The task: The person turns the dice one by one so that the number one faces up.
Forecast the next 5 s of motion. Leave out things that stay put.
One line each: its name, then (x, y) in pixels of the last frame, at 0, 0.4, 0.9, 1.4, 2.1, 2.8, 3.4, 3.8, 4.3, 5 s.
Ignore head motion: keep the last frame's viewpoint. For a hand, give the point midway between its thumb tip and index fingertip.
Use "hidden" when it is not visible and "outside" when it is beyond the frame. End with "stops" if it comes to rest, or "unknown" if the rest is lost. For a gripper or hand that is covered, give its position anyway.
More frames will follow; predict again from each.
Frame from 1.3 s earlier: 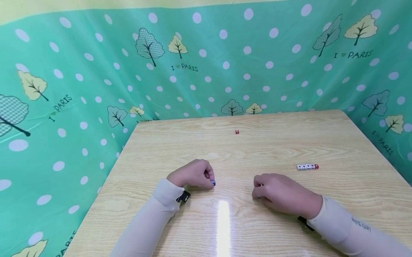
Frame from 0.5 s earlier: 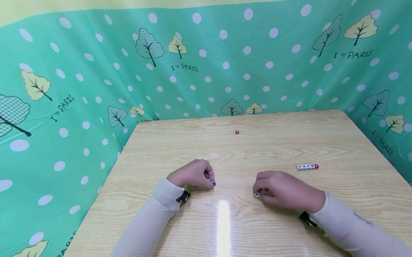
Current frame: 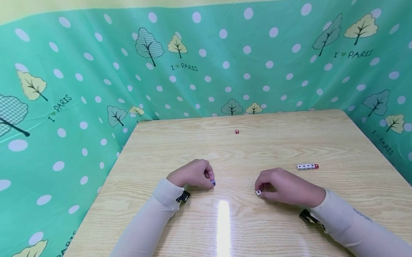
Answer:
white die: (258, 193) (259, 193) (260, 191) (277, 179) (291, 169) (295, 168) (295, 168) hidden hidden hidden
right hand: (257, 196) (258, 196) (259, 194) (276, 184) (291, 173) (296, 171) (294, 170) (283, 166) (255, 143) (235, 134)

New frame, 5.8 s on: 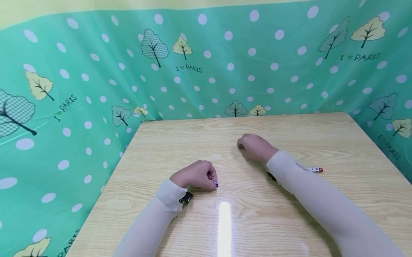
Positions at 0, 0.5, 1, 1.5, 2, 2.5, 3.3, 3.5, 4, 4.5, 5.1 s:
red die: (247, 153) (253, 169) (261, 191) (263, 195) (262, 195) (260, 195) (262, 197) stops
right hand: (239, 150) (250, 172) (256, 196) (262, 199) (261, 198) (260, 199) (260, 201) (261, 201) (261, 199) (261, 201) (258, 202)

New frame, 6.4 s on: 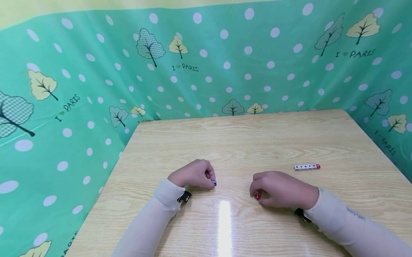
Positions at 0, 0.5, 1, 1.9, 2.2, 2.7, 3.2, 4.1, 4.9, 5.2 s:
red die: (257, 196) (256, 198) (255, 198) (259, 199) (259, 199) (259, 199) (256, 198) (255, 196) (259, 191) (266, 186)
right hand: (256, 202) (253, 202) (255, 202) (258, 199) (259, 200) (258, 202) (255, 201) (254, 199) (258, 195) (265, 189)

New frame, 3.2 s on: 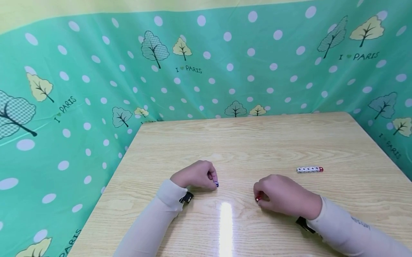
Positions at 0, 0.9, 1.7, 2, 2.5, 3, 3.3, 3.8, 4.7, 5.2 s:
red die: (258, 199) (258, 197) (262, 193) (269, 187) (283, 174) (291, 171) (293, 170) stops
right hand: (258, 203) (257, 201) (261, 197) (268, 191) (283, 178) (291, 175) (293, 174) (296, 174) (278, 175) (242, 186)

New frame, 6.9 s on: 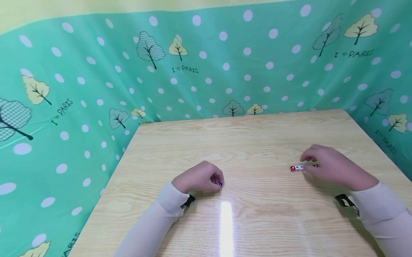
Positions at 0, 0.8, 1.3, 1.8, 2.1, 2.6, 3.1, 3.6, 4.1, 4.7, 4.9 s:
right hand: (301, 167) (313, 170) stops

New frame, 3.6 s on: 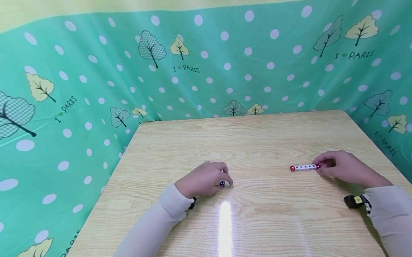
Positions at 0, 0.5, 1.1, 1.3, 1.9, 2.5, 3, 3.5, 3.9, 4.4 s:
blue die: (222, 183) (220, 183) (220, 182) (222, 182) (223, 181) (223, 181) (240, 176) (262, 172) (276, 170) (286, 168)
left hand: (223, 187) (219, 185) (219, 184) (220, 184) (220, 185) (221, 185) (238, 181) (260, 176) (273, 174) (283, 172)

